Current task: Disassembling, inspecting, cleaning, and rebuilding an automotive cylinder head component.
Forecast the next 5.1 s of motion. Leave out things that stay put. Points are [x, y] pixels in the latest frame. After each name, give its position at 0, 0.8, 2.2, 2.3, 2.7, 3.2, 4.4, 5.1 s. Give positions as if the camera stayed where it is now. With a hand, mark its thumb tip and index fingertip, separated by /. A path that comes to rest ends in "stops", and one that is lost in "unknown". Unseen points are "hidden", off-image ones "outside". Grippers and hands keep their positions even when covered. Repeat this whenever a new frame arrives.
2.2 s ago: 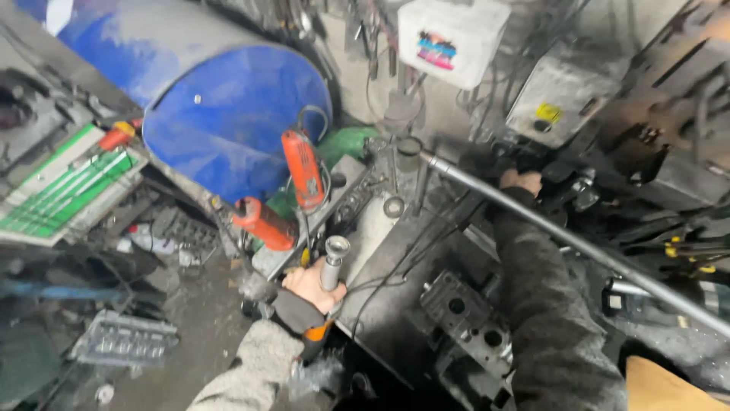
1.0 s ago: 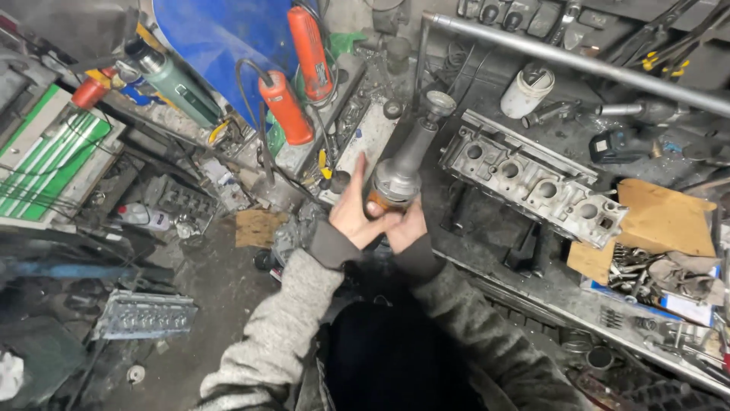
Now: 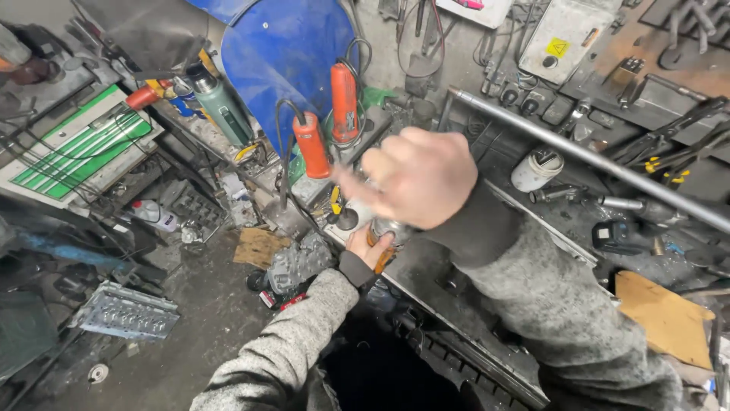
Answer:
orange and black corded die grinder: [382, 237] [382, 232] [469, 189] [514, 186] [543, 208] [575, 205] hidden [580, 273]
left hand: [390, 238]/[379, 224] [399, 235]/[391, 226] [467, 212]/[476, 164] [520, 218]/[522, 166] [482, 235]/[501, 192] [424, 292]/[428, 254] [337, 212]/[328, 218] [542, 255]/[561, 227]
right hand: [350, 199]/[383, 199] [405, 243]/[414, 235] [454, 232]/[469, 207] [481, 230]/[488, 208] [529, 241]/[537, 196] [549, 246]/[544, 214] unknown

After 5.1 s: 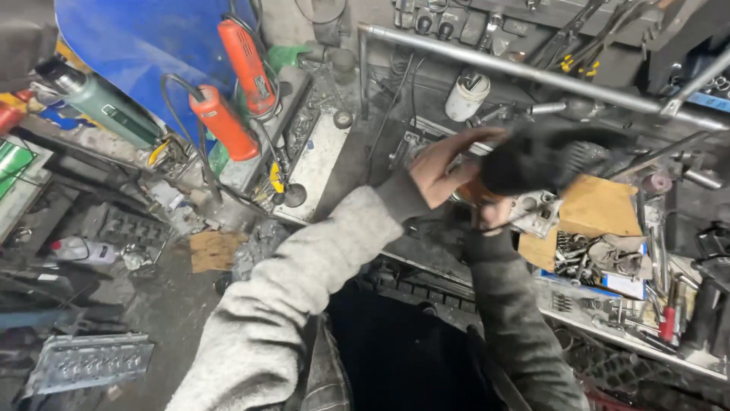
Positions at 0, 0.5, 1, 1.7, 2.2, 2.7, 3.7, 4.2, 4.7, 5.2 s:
orange and black corded die grinder: [510, 171] [407, 133] [414, 153] [440, 143] [430, 154] [551, 215] [663, 222] [646, 213] [638, 225] [676, 213]
left hand: [468, 166]/[479, 132] [351, 117]/[412, 99] [367, 135]/[413, 119] [406, 103]/[471, 120] [388, 116]/[447, 130] [557, 178]/[599, 203] [724, 182]/[729, 212] [689, 167]/[714, 199] [686, 175]/[700, 207] [719, 165]/outside
right hand: [498, 196]/[493, 160] [395, 163]/[418, 128] [433, 153]/[425, 138] [422, 184]/[437, 148] [412, 192]/[424, 159] [506, 235]/[525, 205] [583, 244]/[606, 206] [576, 239]/[601, 208] [572, 241]/[615, 206] [598, 236]/[611, 204]

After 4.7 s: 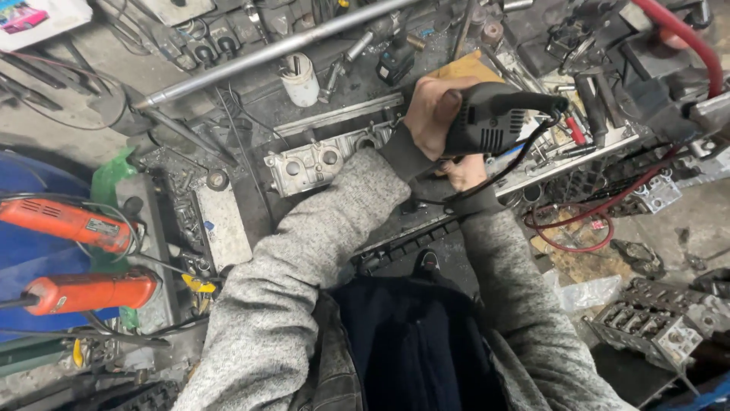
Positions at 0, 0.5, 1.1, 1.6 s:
orange and black corded die grinder: [473, 126] [494, 92] [490, 95] [465, 98]
left hand: [450, 92]/[496, 88] [471, 59]/[507, 50] [471, 63]/[509, 52] [450, 72]/[478, 46]
right hand: [446, 166]/[461, 106] [462, 146]/[459, 103] [458, 148]/[461, 99] [444, 144]/[455, 90]

